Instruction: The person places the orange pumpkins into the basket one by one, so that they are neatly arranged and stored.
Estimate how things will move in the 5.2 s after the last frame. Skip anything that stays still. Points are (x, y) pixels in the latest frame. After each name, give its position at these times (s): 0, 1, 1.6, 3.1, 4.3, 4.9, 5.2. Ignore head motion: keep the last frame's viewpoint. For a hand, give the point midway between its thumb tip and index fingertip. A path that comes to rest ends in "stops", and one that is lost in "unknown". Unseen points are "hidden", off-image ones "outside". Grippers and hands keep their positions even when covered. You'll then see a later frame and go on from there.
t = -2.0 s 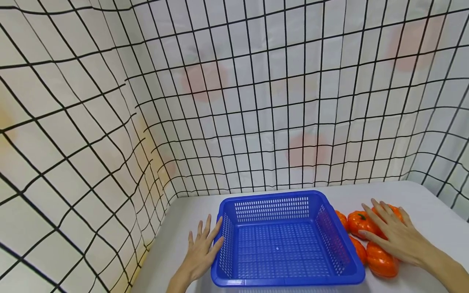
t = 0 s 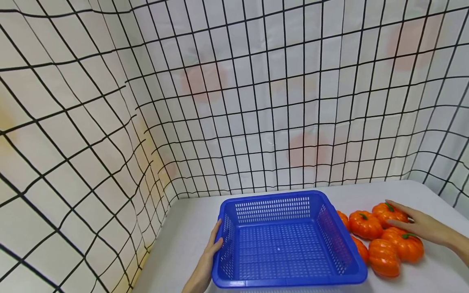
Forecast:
small orange pumpkin: (389, 215) (374, 197) (326, 193) (274, 203) (245, 210) (243, 226) (244, 230)
right hand: (390, 209) (376, 193) (328, 189) (275, 199) (247, 205) (244, 222) (245, 227)

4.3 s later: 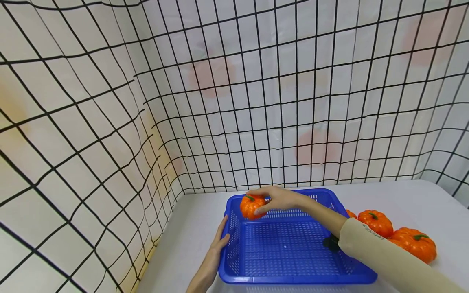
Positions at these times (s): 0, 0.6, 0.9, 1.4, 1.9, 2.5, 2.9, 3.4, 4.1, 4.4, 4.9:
small orange pumpkin: (253, 207) (249, 223) (251, 227) stops
right hand: (254, 203) (251, 219) (251, 224) (255, 224) (255, 220) (273, 185) (315, 183) (364, 193) (413, 219) (417, 229) (416, 236)

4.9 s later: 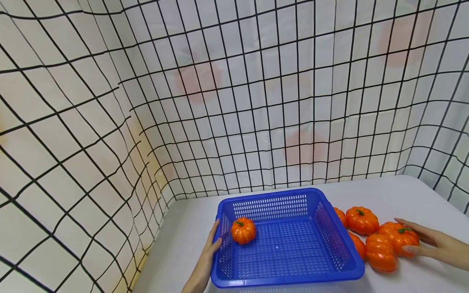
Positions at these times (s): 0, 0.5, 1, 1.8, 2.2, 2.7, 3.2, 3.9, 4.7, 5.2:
small orange pumpkin: (400, 238) (402, 240) (406, 233) (370, 192) (339, 172) (304, 167) (276, 174) (256, 193) (264, 211) (267, 224)
right hand: (400, 229) (403, 231) (406, 223) (374, 187) (345, 169) (310, 165) (281, 170) (260, 189) (266, 208) (267, 221)

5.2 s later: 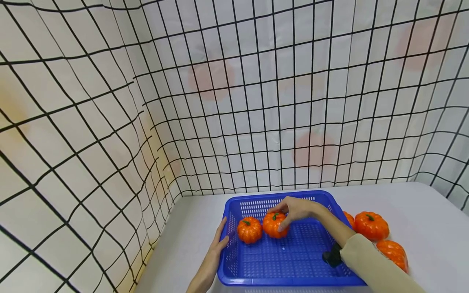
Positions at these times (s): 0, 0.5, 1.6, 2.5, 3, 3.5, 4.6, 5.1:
small orange pumpkin: (372, 225) (372, 225) (372, 225) (372, 225) (372, 225) (372, 225) (375, 225) (383, 225)
right hand: (275, 221) (276, 226) (277, 222) (291, 172) (340, 162) (370, 188) (373, 219) (380, 219)

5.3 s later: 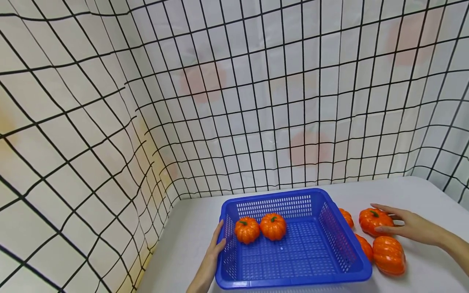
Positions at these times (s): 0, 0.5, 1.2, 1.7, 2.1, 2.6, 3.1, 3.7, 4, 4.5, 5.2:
small orange pumpkin: (376, 222) (380, 222) (367, 196) (336, 184) (310, 180) (283, 183) (280, 197) (296, 210) (301, 218) (303, 224) (301, 224)
right hand: (377, 216) (379, 216) (369, 191) (340, 179) (314, 175) (286, 179) (282, 193) (295, 207) (300, 215) (303, 221) (301, 219)

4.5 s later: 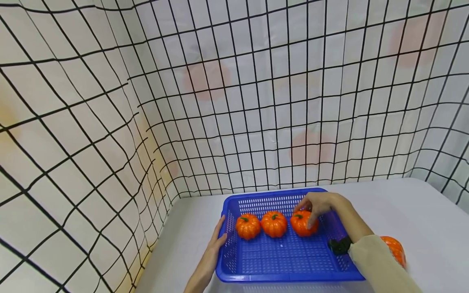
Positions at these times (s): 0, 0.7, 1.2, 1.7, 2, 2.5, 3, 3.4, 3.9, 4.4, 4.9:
small orange pumpkin: (394, 251) (394, 251) (394, 251) (394, 251) (394, 251) (394, 251) (394, 251) (394, 251) (400, 248) (406, 250) (406, 247)
right hand: (304, 220) (302, 219) (300, 214) (303, 187) (321, 177) (365, 189) (386, 218) (385, 240) (387, 241) (390, 241) (393, 240)

